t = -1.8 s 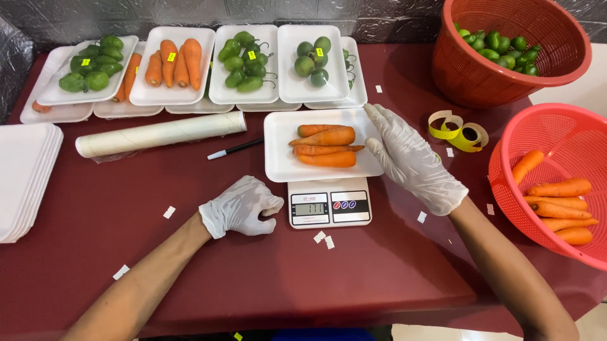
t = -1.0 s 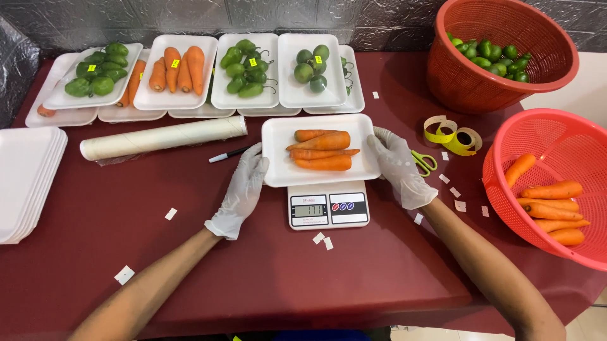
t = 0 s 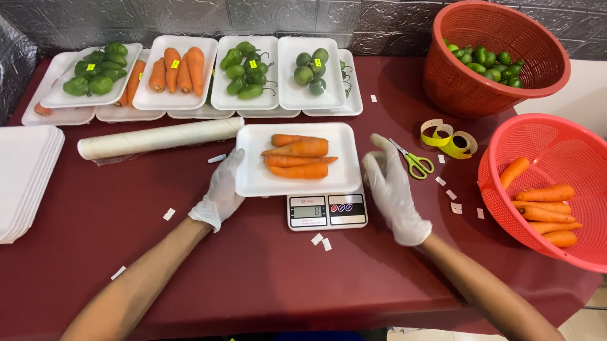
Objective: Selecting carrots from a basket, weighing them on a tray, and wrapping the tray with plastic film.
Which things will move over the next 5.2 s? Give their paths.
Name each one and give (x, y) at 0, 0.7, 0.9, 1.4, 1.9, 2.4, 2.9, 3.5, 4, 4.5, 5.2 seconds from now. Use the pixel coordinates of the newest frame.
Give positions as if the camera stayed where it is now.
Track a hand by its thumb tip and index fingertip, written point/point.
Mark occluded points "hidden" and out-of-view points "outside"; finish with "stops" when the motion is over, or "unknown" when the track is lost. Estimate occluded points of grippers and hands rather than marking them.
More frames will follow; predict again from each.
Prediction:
white foam tray of carrots: (298, 159) (274, 140) (271, 139) (264, 133) (273, 140) (272, 138) (274, 139) (274, 139) (275, 140) (275, 141) (281, 147)
white digital kitchen scale: (326, 199) (326, 199) (326, 199) (326, 199) (326, 199) (333, 190) (401, 129) (404, 109) (399, 105) (392, 84) (389, 80)
left hand: (239, 149)/(250, 143) (216, 133)/(232, 130) (214, 133)/(228, 129) (206, 131)/(219, 125) (216, 134)/(230, 129) (215, 131)/(228, 127) (217, 131)/(231, 127) (216, 132)/(229, 128) (217, 133)/(231, 127) (218, 131)/(232, 126) (230, 138)/(245, 134)
right hand: (366, 160)/(372, 142) (337, 216)/(333, 199) (333, 229)/(332, 210) (348, 216)/(350, 184) (337, 176)/(364, 145) (358, 187)/(364, 157) (434, 122)/(433, 118) (441, 134)/(435, 107) (423, 130)/(422, 120) (408, 114)/(421, 115) (394, 114)/(405, 104)

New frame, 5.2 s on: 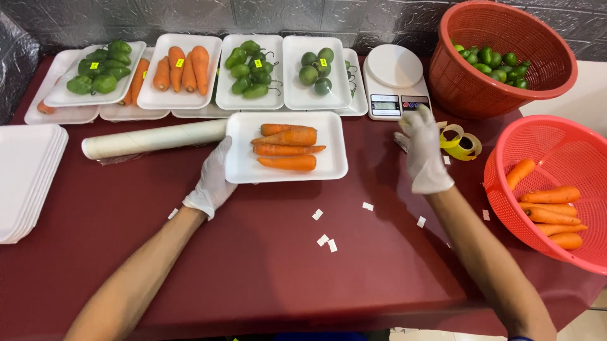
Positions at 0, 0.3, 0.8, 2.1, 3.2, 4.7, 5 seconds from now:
white foam tray of carrots: (286, 147) (303, 164) (313, 180) stops
left hand: (235, 138)/(250, 134) (257, 149)/(273, 148) (268, 169)/(265, 180) (296, 206)/(298, 161) (298, 204)/(300, 161) (299, 202)/(300, 157) (291, 183)/(287, 145)
right hand: (400, 114)/(411, 104) (320, 190)/(317, 141) (319, 203)/(304, 165) (322, 200)/(309, 165) (323, 203)/(313, 160) (327, 205)/(319, 154) (331, 209)/(322, 153)

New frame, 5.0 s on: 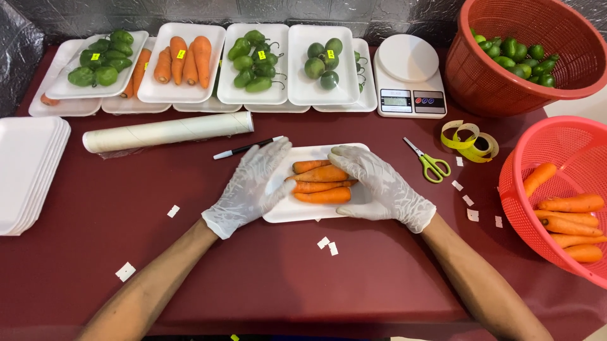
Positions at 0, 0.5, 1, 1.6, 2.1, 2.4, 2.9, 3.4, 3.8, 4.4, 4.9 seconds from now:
white foam tray of carrots: (319, 183) (320, 183) (323, 177) (327, 175) (327, 175) (327, 175) (325, 177) (355, 175) (405, 170) (427, 168) (429, 168)
green-handled scissors: (428, 161) (428, 161) (428, 161) (420, 153) (356, 181) (311, 207) (264, 174) (264, 181) (262, 180) (261, 180) (253, 182)
left hand: (294, 185)/(290, 145) (279, 165)/(274, 149) (278, 169)/(276, 168) (287, 182)/(282, 183) (300, 195)/(302, 186) (305, 208)/(311, 194) (257, 172)/(254, 169) (263, 173)/(253, 174) (261, 174)/(249, 174) (264, 174)/(248, 177) (253, 177)/(238, 178)
right hand: (334, 214)/(326, 155) (342, 217)/(327, 164) (362, 191)/(361, 133) (417, 159)/(421, 149) (361, 172)/(360, 170) (322, 199)/(326, 190) (360, 167)/(372, 148) (384, 165)/(394, 137) (435, 160)/(436, 132) (454, 156)/(458, 132) (456, 152)/(460, 129)

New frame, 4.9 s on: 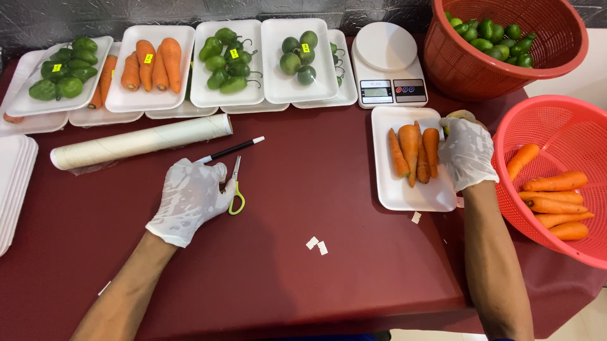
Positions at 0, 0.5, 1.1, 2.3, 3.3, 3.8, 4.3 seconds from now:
green-handled scissors: (234, 187) (222, 194) (186, 201) stops
black marker pen with white ends: (230, 151) (230, 151) (230, 151) (165, 166) (170, 161) stops
left hand: (234, 182)/(219, 184) (226, 201)/(207, 195) (200, 180)/(174, 184) (141, 178)/(139, 172) (161, 152)/(144, 120) (161, 148)/(148, 116) (200, 186)/(186, 171)
right hand: (438, 139)/(440, 116) (437, 138)/(441, 119) (405, 137)/(424, 117) (392, 146)/(408, 125) (388, 153)/(403, 117) (359, 152)/(356, 133) (370, 170)/(340, 147)

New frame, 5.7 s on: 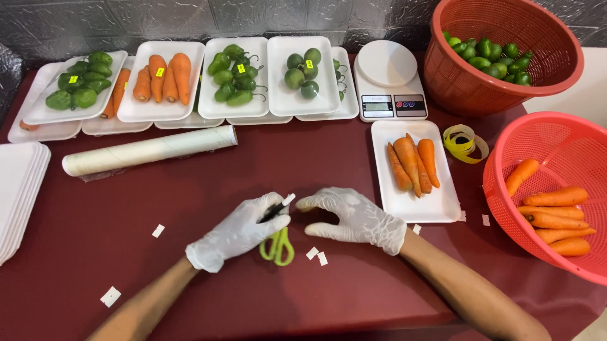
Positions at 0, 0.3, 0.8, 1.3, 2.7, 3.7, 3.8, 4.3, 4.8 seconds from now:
green-handled scissors: (279, 237) (292, 229) (305, 217) (304, 225) hidden (445, 154) stops
black marker pen with white ends: (271, 213) (281, 208) (286, 218) (296, 214) (444, 127) (444, 140) stops
roll of plastic film: (150, 151) (150, 151) (150, 151) (150, 151) (150, 151) (149, 153) (149, 156) (202, 179) (221, 192)
left hand: (286, 220)/(284, 215) (293, 213)/(293, 214) (297, 214)/(298, 210) (310, 228)/(307, 205) (292, 209)/(298, 189) (168, 161)/(170, 130) (170, 165)/(173, 135) (219, 178)/(208, 137) (244, 195)/(228, 141)
right hand: (305, 229)/(299, 204) (297, 241)/(296, 218) (297, 230)/(295, 219) (297, 234)/(293, 228) (456, 144)/(462, 124) (350, 159)/(339, 138) (341, 165)/(332, 146) (309, 165)/(308, 141) (245, 128)/(251, 114)

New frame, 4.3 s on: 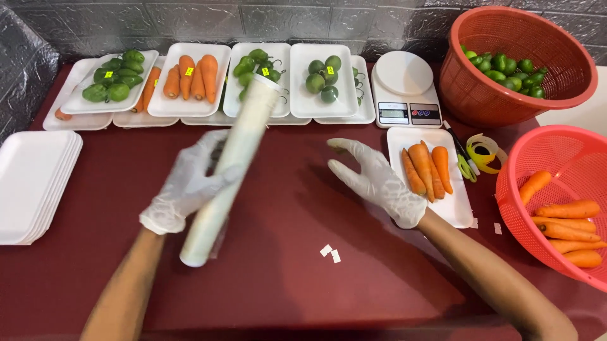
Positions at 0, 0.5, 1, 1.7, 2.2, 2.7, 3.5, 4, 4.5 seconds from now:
roll of plastic film: (230, 170) (251, 181) (253, 176) (228, 154) (275, 182) (276, 161) (266, 159) (256, 155) (251, 144)
left hand: (245, 171)/(235, 133) (269, 188)/(255, 137) (270, 184)/(253, 136) (227, 163)/(233, 136) (280, 220)/(288, 218) (249, 166)/(247, 123) (262, 169)/(255, 133) (248, 165)/(243, 129) (252, 164)/(236, 126)
right hand: (329, 163)/(329, 142) (277, 123)/(281, 112) (277, 118)/(282, 120) (282, 106)/(277, 108) (298, 84)/(271, 108) (275, 108)/(277, 84) (304, 83)/(304, 94) (305, 83)/(296, 90) (270, 118)/(268, 123)

